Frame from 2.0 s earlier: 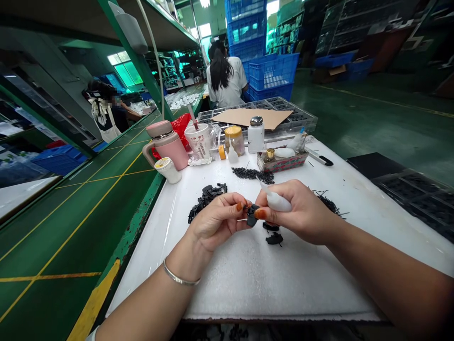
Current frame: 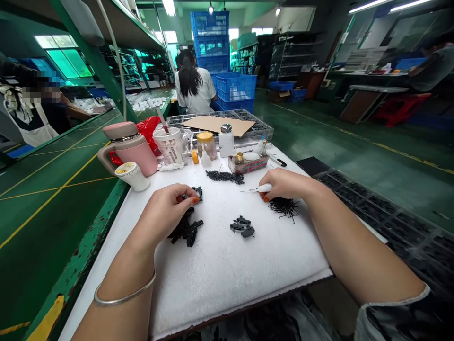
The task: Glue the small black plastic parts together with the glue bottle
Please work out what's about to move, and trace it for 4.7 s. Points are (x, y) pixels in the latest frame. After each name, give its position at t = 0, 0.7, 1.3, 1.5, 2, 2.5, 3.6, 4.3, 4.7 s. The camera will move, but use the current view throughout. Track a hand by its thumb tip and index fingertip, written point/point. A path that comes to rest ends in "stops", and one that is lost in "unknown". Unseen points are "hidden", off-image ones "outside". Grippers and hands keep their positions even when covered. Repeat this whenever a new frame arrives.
white glue bottle: (264, 189) (266, 172) (246, 195) (244, 197) (239, 200) (234, 203) (242, 186) (258, 169) (252, 174)
small black plastic part: (194, 196) (206, 197) (213, 198) (215, 198) (216, 197) (220, 196) (218, 195) (223, 200) (225, 202)
left hand: (198, 198)/(196, 200) (207, 191)/(209, 190) (214, 197)/(212, 192) (216, 198)/(214, 193) (220, 200)/(218, 194) (223, 199)/(221, 195) (223, 200)/(223, 199) (225, 205)/(225, 202) (226, 207)/(227, 206)
right hand: (268, 199)/(265, 199) (264, 182)/(260, 184) (232, 200)/(230, 202) (235, 202)/(228, 200) (234, 205)/(230, 202) (232, 205)/(229, 205) (224, 194)/(233, 192) (249, 174)/(250, 169) (244, 176)/(246, 176)

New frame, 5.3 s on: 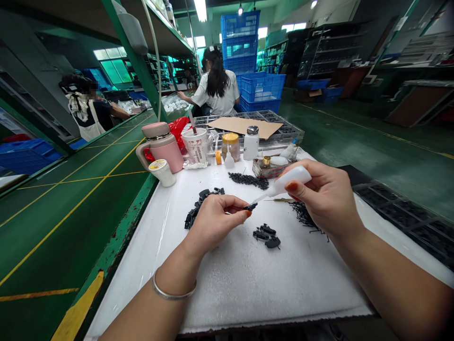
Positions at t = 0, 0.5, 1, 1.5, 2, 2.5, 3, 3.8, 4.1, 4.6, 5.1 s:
white glue bottle: (290, 180) (292, 168) (266, 195) (276, 188) (309, 166) (303, 165) (304, 167) (292, 181) (288, 188) (283, 198) (280, 200)
small black plastic part: (250, 207) (248, 201) (250, 198) (256, 192) (284, 168) (282, 168) (281, 170) (271, 183) (265, 191) (259, 200) (257, 201)
left hand: (253, 213)/(252, 211) (252, 209)/(249, 204) (250, 201)/(244, 203) (247, 197)/(241, 202) (220, 167)/(214, 169) (260, 185)/(262, 190) (256, 187)/(261, 187) (238, 178)/(227, 179) (245, 195)/(241, 193) (248, 200)/(243, 200) (250, 198)/(244, 203)
right hand: (281, 181)/(281, 183) (280, 176)/(288, 166) (248, 205)/(249, 205) (257, 196)/(263, 200) (286, 170)/(285, 175) (284, 169)/(284, 174) (284, 169)/(284, 175) (272, 186)/(274, 191) (266, 196)/(268, 200) (263, 204)/(265, 210) (263, 206)/(265, 211)

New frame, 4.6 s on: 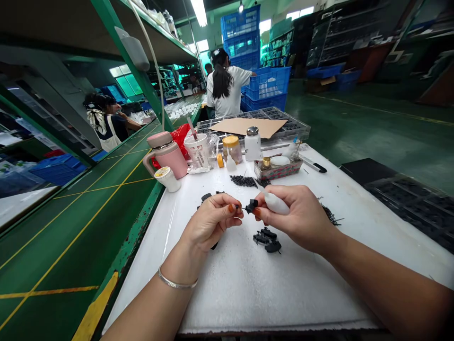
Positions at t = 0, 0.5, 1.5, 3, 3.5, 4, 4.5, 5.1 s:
white glue bottle: (276, 203) (273, 205) (270, 207) (268, 206) (271, 202) (287, 190) (298, 192) (300, 185)
small black plastic part: (252, 206) (250, 206) (249, 208) (248, 216) (253, 210) hidden hidden hidden
small black plastic part: hidden hidden hidden hidden hidden hidden (222, 200) (231, 201)
left hand: (240, 206)/(237, 205) (242, 204)/(239, 208) (245, 202)/(240, 207) (247, 221)/(233, 213) (239, 204)/(233, 203) (222, 227)/(220, 227) (227, 208)/(220, 206) (234, 207)/(231, 199)
right hand: (256, 210)/(259, 215) (256, 211)/(258, 217) (257, 208)/(255, 212) (253, 223)/(256, 225) (261, 215)/(263, 221) (284, 203)/(281, 206) (301, 203)/(296, 203) (301, 196)/(299, 193)

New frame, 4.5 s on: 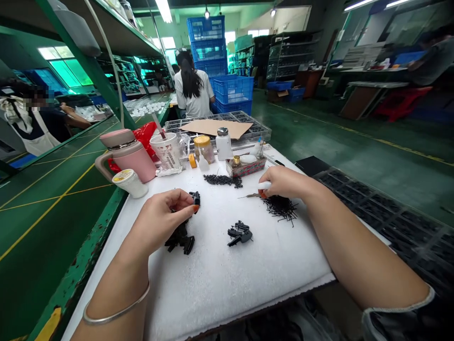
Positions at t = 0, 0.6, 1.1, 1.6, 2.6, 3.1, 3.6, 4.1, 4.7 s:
white glue bottle: (264, 186) (266, 180) (266, 180) (264, 183) (243, 201) (231, 215) (236, 197) (240, 190) (256, 173)
small black plastic part: (195, 199) (205, 198) (202, 195) (201, 196) (213, 203) stops
left hand: (201, 206)/(194, 206) (208, 204)/(204, 197) (205, 201)/(204, 198) (206, 201)/(204, 200) (219, 209)/(215, 204) (221, 211)/(216, 206) (219, 211)/(217, 208) (219, 208)/(217, 206) (219, 207)/(219, 204)
right hand: (267, 195)/(263, 196) (267, 189)/(265, 186) (268, 188)/(269, 187) (268, 191)/(267, 189) (234, 204)/(225, 204) (235, 214)/(222, 215) (225, 204)/(227, 206) (224, 197)/(230, 198) (242, 179)/(250, 171)

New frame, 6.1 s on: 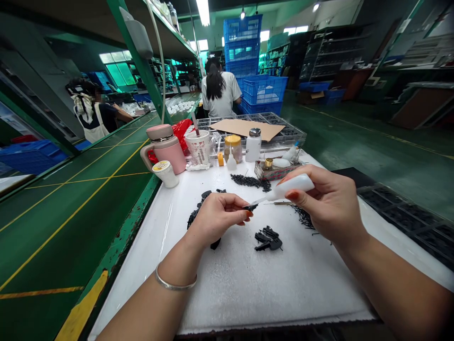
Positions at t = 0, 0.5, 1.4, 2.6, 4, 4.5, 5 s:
white glue bottle: (292, 187) (292, 187) (301, 168) (300, 173) (307, 168) (293, 177) (288, 188)
small black plastic part: (250, 207) (250, 208) (250, 203) (282, 176) (285, 173) (272, 188) (266, 205)
left hand: (255, 213)/(254, 212) (254, 213)/(253, 211) (253, 210)/(251, 206) (223, 183)/(218, 178) (251, 194)/(252, 196) (236, 200)/(245, 203) (252, 195)/(249, 195)
right hand: (281, 190)/(282, 187) (280, 191)/(281, 188) (289, 176)/(296, 165) (284, 178)/(285, 170) (285, 176)/(288, 175) (274, 185)/(277, 184) (268, 201)/(271, 200)

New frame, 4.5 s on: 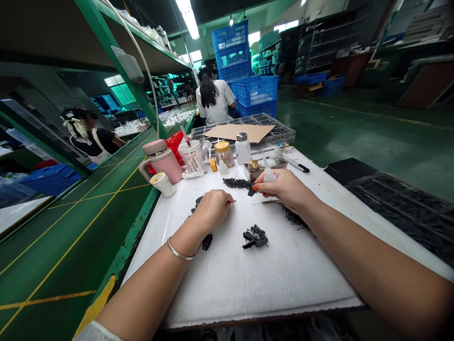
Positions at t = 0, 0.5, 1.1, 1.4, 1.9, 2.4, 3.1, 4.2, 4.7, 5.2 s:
white glue bottle: (270, 178) (261, 189) (258, 194) (258, 196) (258, 198) (257, 198) (257, 199) (259, 192) (264, 210) (285, 189)
small black plastic part: (252, 189) (244, 205) (241, 211) (241, 211) (241, 210) (241, 211) (240, 211) (241, 209) (270, 232) (266, 230)
left hand: (226, 203)/(235, 205) (231, 198)/(230, 198) (229, 202)/(230, 202) (230, 203)/(230, 203) (230, 202)/(230, 204) (231, 204)/(230, 203) (235, 206)/(231, 205) (230, 207)/(228, 201) (214, 194)/(213, 196) (214, 210)/(215, 209)
right hand: (252, 187)/(257, 185) (244, 202)/(248, 201) (240, 207)/(246, 205) (240, 208)/(246, 206) (242, 207)/(248, 208) (242, 208)/(246, 209) (242, 209)/(245, 210) (241, 208)/(247, 204) (267, 227)/(262, 227) (288, 201)/(283, 202)

